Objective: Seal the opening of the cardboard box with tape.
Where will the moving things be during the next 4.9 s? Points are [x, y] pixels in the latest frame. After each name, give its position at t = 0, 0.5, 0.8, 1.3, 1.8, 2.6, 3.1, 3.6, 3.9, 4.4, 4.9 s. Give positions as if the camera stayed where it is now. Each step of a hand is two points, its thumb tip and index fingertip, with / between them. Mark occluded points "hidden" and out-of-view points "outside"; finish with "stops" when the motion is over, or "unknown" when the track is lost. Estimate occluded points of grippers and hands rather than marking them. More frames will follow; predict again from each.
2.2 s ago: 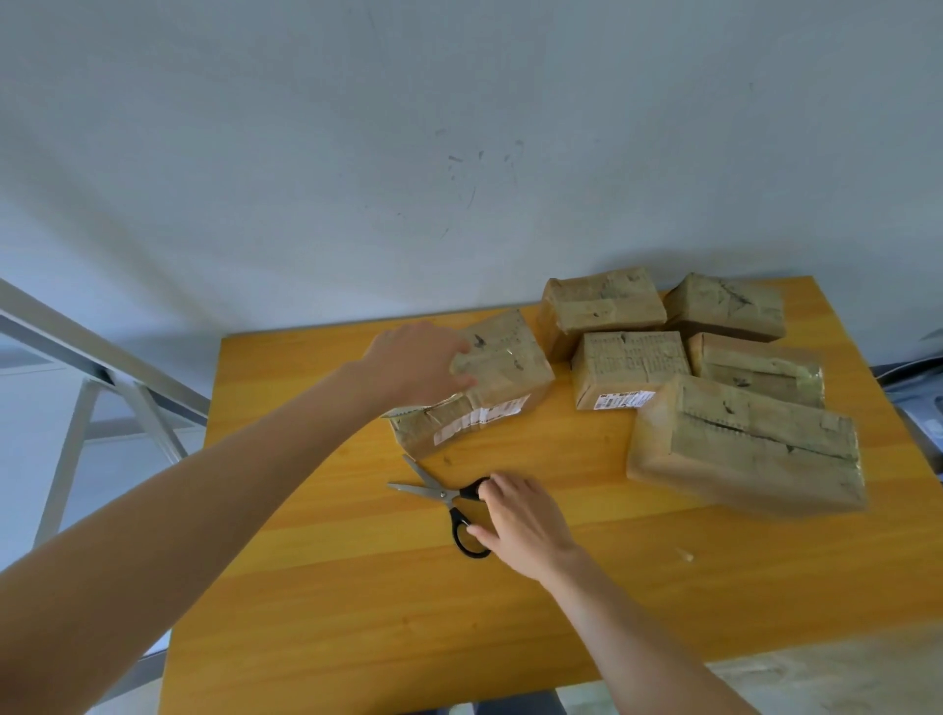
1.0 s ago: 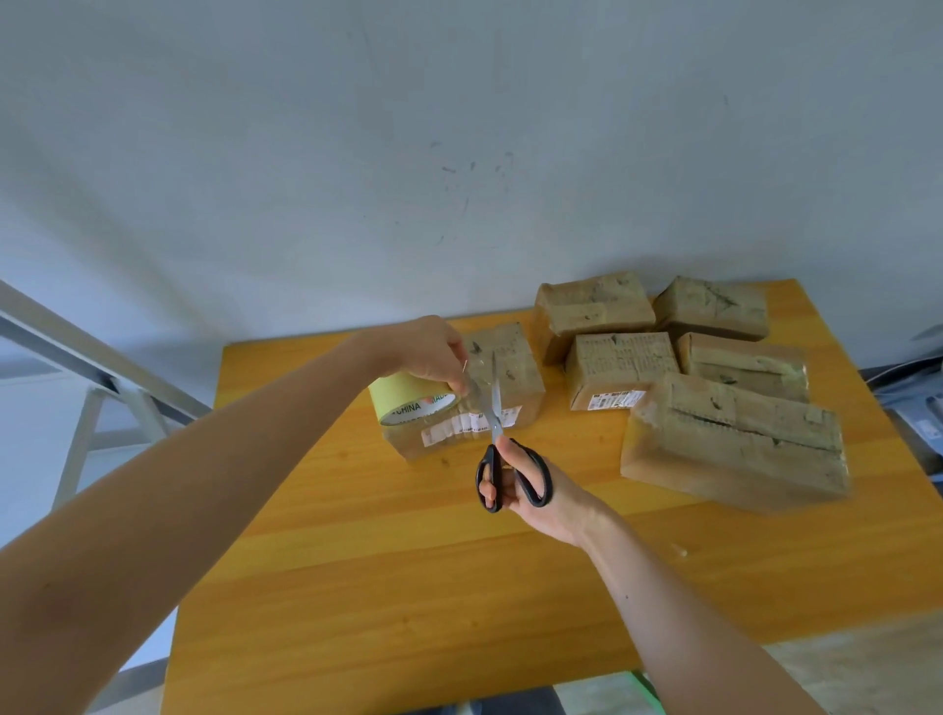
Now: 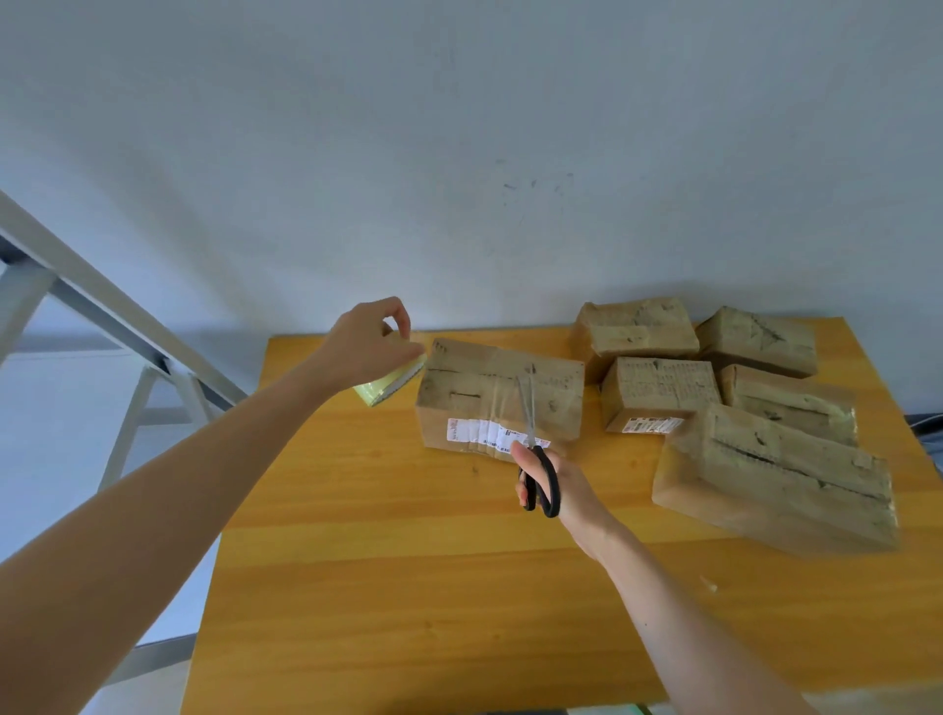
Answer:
black-handled scissors: [533, 445] [532, 460] [531, 466] [528, 465] [490, 470] [493, 536] [487, 543] stops
roll of yellowish packing tape: [387, 377] [362, 432] [361, 448] [357, 458] stops
cardboard box with white label: [498, 398] [498, 398] [498, 398] [498, 398] [506, 408] [510, 397] [510, 398] [517, 388] [505, 394] stops
left hand: [421, 346]/[406, 340] [369, 450]/[377, 405] [382, 472]/[382, 422] [446, 406]/[413, 354] [443, 397]/[428, 377] [518, 444]/[541, 404] [519, 439]/[539, 387] [507, 388]/[503, 349] [496, 393]/[489, 345] [502, 402]/[481, 355] [499, 394]/[481, 349]
right hand: [510, 441]/[522, 488] [496, 460]/[515, 490] [498, 467]/[514, 497] [502, 464]/[508, 498] [459, 473]/[476, 496] [503, 555]/[519, 506] [517, 535]/[511, 514] [526, 444]/[538, 414] [482, 432]/[500, 345] [510, 442]/[519, 353] [516, 418]/[549, 339]

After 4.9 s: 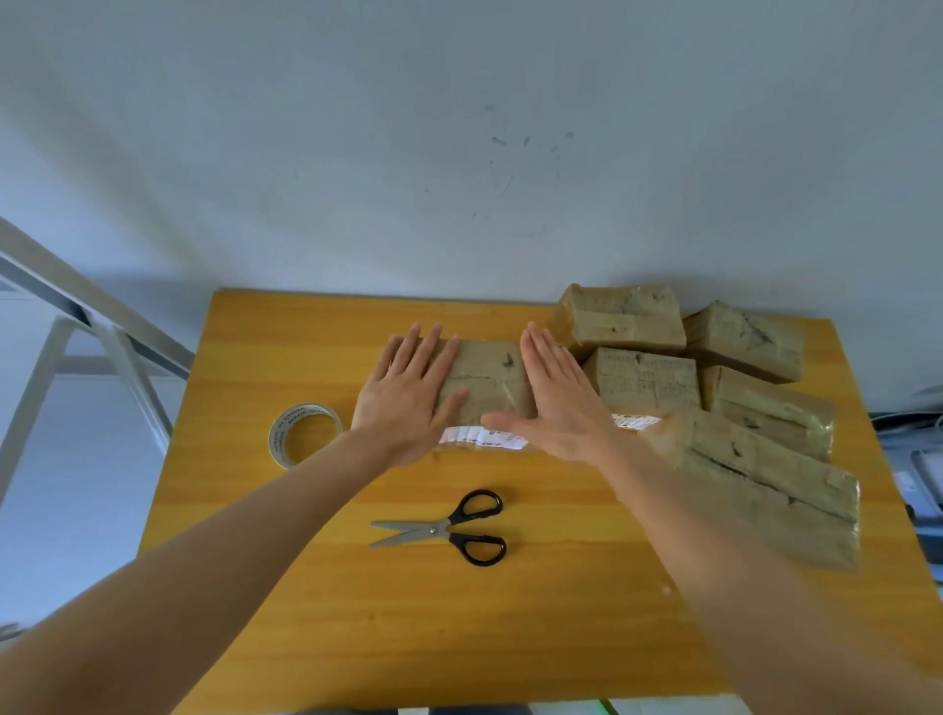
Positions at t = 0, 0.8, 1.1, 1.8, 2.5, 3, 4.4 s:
roll of yellowish packing tape: [306, 438] [306, 438] [306, 438] [306, 438] [303, 439] [312, 387] [320, 320]
left hand: [466, 385]/[451, 330] [453, 341]/[442, 355] [435, 335]/[429, 335] [354, 365]/[352, 347] [293, 442]/[310, 442] [296, 397]/[303, 394] [310, 351]/[312, 348]
right hand: [482, 413]/[528, 325] [496, 331]/[507, 330] [502, 331]/[510, 316] [506, 327]/[512, 301] [368, 421]/[343, 390] [347, 374]/[342, 358] [345, 326]/[383, 306]

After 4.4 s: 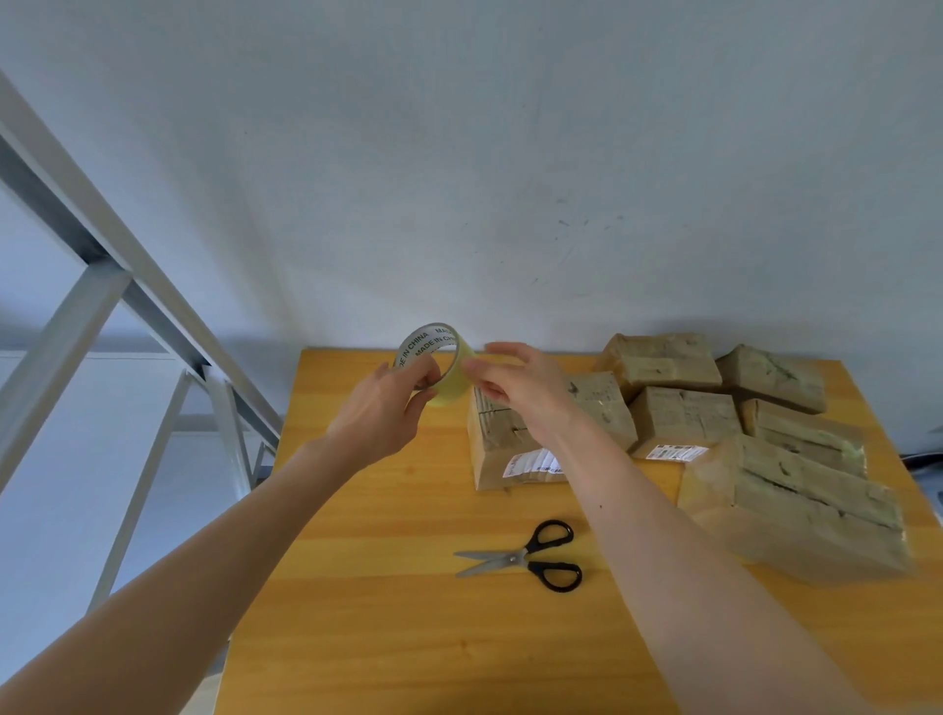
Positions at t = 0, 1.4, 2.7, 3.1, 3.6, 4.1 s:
roll of yellowish packing tape: [433, 363] [425, 411] [411, 419] [414, 360] [497, 355] [453, 348]
cardboard box with white label: [553, 427] [553, 427] [525, 415] [474, 395] [524, 419] [560, 403]
left hand: [426, 387]/[429, 385] [376, 437]/[444, 374] [362, 446]/[401, 396] [379, 367]/[370, 319] [459, 358]/[470, 319] [415, 352]/[458, 307]
right hand: [461, 365]/[481, 351] [506, 389]/[507, 392] [463, 454]/[465, 350] [449, 427]/[486, 304] [524, 433]/[535, 334] [571, 436]/[584, 344]

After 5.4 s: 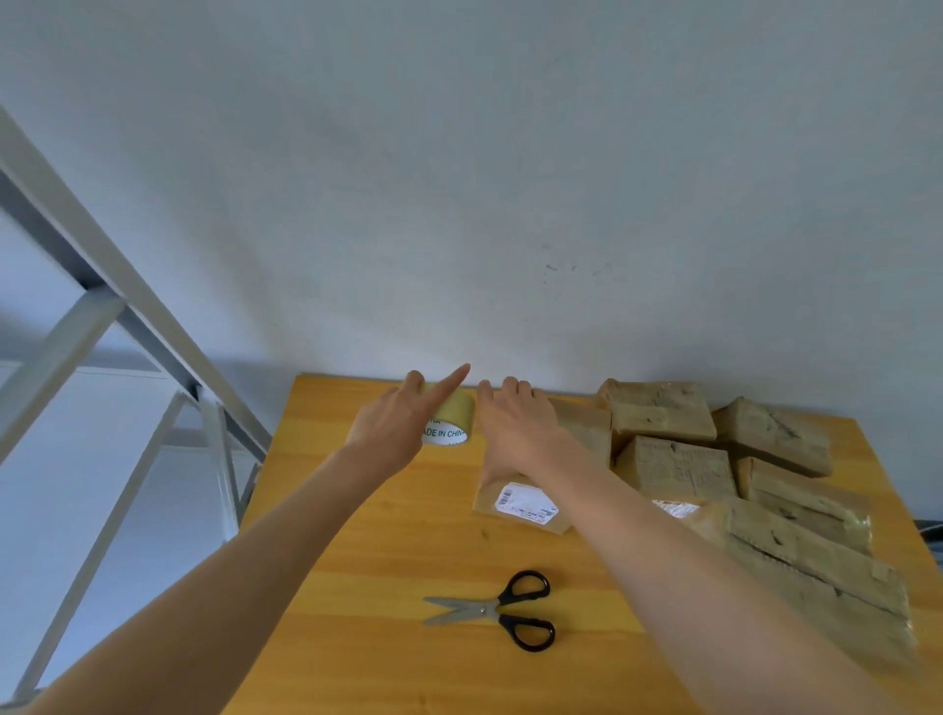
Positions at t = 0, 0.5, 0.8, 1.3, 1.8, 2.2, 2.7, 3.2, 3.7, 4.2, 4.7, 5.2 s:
roll of yellowish packing tape: [446, 416] [444, 399] [506, 430] [543, 467] [441, 420] [412, 420] [410, 434] [414, 443] [405, 362] [450, 391] [402, 372] [416, 397]
cardboard box with white label: [539, 464] [468, 457] [481, 474] [493, 475] [504, 476] [509, 471] [503, 467] [504, 470] [451, 434] [459, 471] [473, 458] [504, 461]
left hand: [409, 415]/[460, 353] [409, 392]/[426, 324] [460, 433]/[489, 369] [499, 467]/[525, 423] [389, 436]/[454, 384] [341, 424]/[435, 400] [355, 456]/[436, 418] [353, 485]/[406, 409] [363, 358]/[364, 308] [420, 387]/[429, 358] [364, 366]/[404, 326] [368, 400]/[434, 356]
right hand: [476, 477]/[487, 379] [459, 474]/[502, 365] [508, 504]/[537, 412] [516, 530]/[549, 441] [525, 529]/[564, 440] [538, 532]/[567, 437] [533, 524]/[561, 418] [425, 495]/[445, 401] [430, 448]/[461, 343] [447, 479]/[481, 375] [492, 489]/[525, 387] [527, 506]/[551, 401]

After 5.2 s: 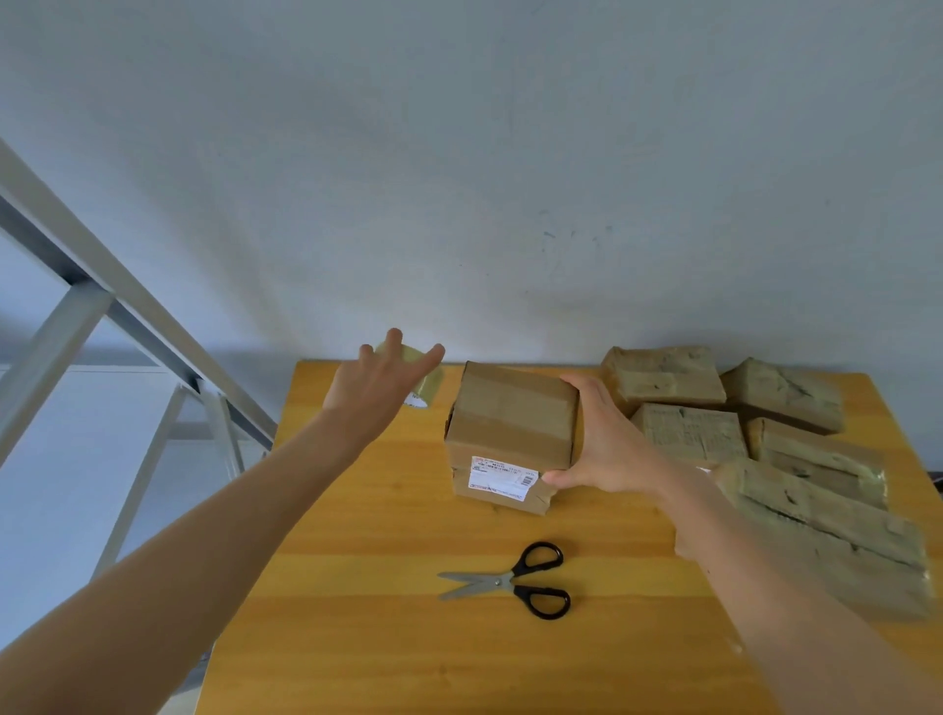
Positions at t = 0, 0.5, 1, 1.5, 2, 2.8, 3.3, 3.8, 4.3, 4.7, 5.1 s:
black-handled scissors: [507, 581] [507, 581] [507, 581] [507, 581] [507, 581] [505, 585] [527, 561] [559, 499] [556, 481] [563, 469] [548, 468]
roll of yellowish packing tape: [417, 376] [435, 399] [428, 370] [430, 375] [493, 408] [501, 398] [503, 396] [500, 391] [494, 391] [480, 393] [422, 410]
cardboard box with white label: [510, 435] [510, 439] [477, 417] [464, 443] [491, 451] stops
left hand: [368, 381]/[433, 333] [394, 403]/[456, 347] [373, 377]/[408, 314] [382, 392]/[452, 326] [475, 435]/[510, 389] [495, 445]/[494, 409] [520, 425]/[535, 397] [528, 421]/[536, 392] [512, 423]/[533, 398] [492, 385]/[495, 374] [424, 360]/[421, 362]
right hand: [536, 479]/[555, 372] [495, 479]/[531, 350] [466, 450]/[494, 330] [491, 482]/[524, 381] [533, 500]/[584, 412] [554, 582]/[529, 557] [507, 606]/[540, 578] [553, 494]/[534, 538] [547, 476]/[542, 521] [543, 469]/[548, 511] [529, 462]/[527, 506]

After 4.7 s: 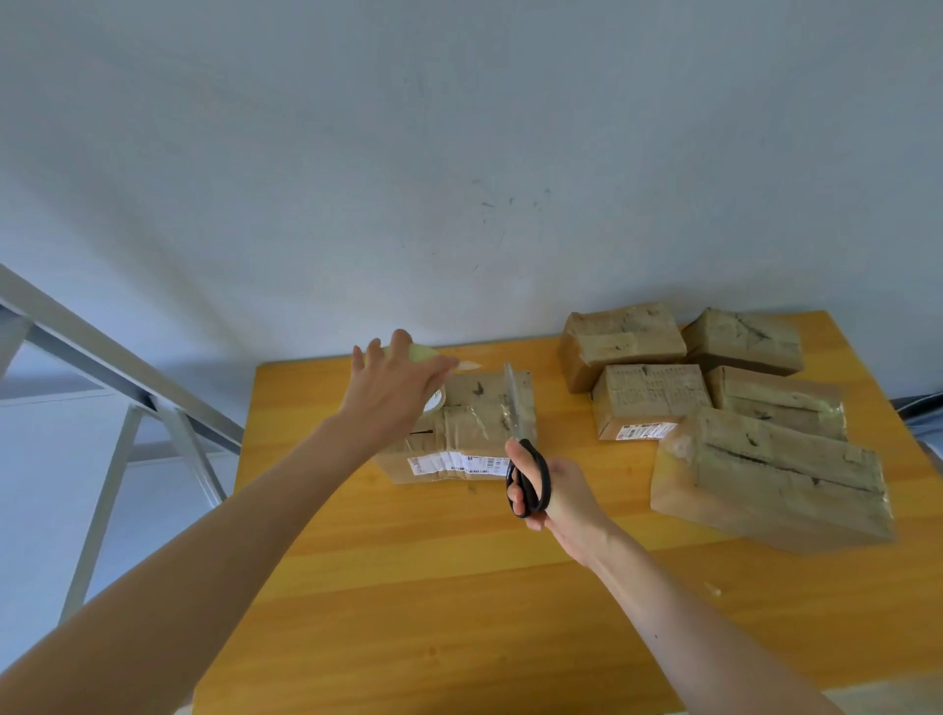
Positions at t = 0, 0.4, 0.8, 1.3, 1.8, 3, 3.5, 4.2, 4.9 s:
black-handled scissors: [520, 442] [503, 443] [498, 453] [494, 458] [485, 458] [469, 554] stops
roll of yellowish packing tape: [424, 376] [369, 399] [312, 441] [344, 497] [334, 506] stops
cardboard box with white label: [457, 426] [457, 426] [457, 426] [457, 426] [457, 426] [457, 426] [457, 426] [457, 428] [497, 380]
left hand: [444, 366]/[450, 355] [370, 349]/[371, 352] [291, 407]/[301, 417] [322, 474]/[327, 482] [352, 445]/[349, 425] [517, 461]/[521, 398] [458, 435]/[442, 385] [428, 452]/[391, 394] [407, 434]/[468, 389]
right hand: [501, 444]/[512, 485] [486, 439]/[491, 483] [485, 449]/[487, 494] [481, 455]/[486, 500] [475, 452]/[476, 497] [488, 558]/[492, 526] [480, 511]/[484, 488] [486, 441]/[523, 387] [564, 431]/[504, 374]

